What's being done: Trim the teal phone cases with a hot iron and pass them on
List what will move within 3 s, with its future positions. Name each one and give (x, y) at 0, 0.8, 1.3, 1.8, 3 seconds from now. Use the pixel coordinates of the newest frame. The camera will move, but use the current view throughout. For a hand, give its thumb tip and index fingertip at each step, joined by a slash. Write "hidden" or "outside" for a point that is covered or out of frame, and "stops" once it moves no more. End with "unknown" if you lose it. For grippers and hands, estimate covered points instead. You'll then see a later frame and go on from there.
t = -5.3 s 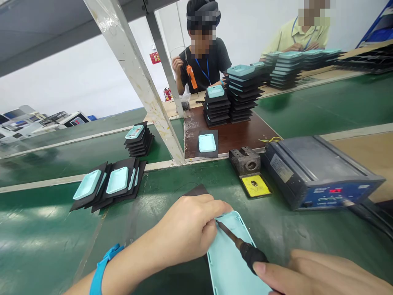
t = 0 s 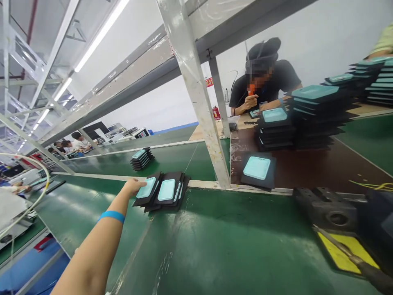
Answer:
teal phone case on black sheet: (146, 188) (160, 188) (261, 245) (260, 243) (261, 242)
left hand: (145, 177)/(142, 177) (171, 193)/(169, 181) (252, 234)/(245, 207) (254, 221)/(269, 220) (267, 219)/(278, 222)

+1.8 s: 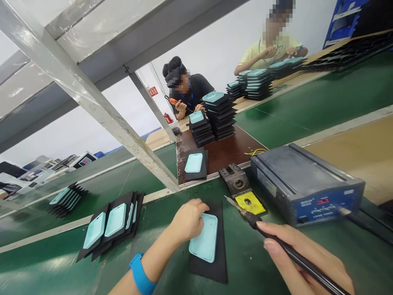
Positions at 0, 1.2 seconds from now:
left hand: (197, 219)/(209, 211) (205, 213)/(213, 210)

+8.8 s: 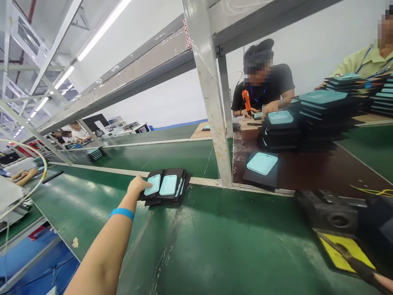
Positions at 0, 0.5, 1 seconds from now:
teal phone case on black sheet: (152, 184) (149, 183) (248, 259)
left hand: (148, 181)/(144, 180) (147, 176)/(144, 177) (242, 243)/(229, 206)

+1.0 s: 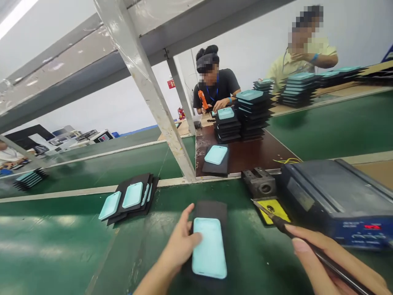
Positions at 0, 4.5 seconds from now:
teal phone case on black sheet: (208, 247) (225, 234)
left hand: (201, 234)/(191, 203) (211, 212)/(223, 198)

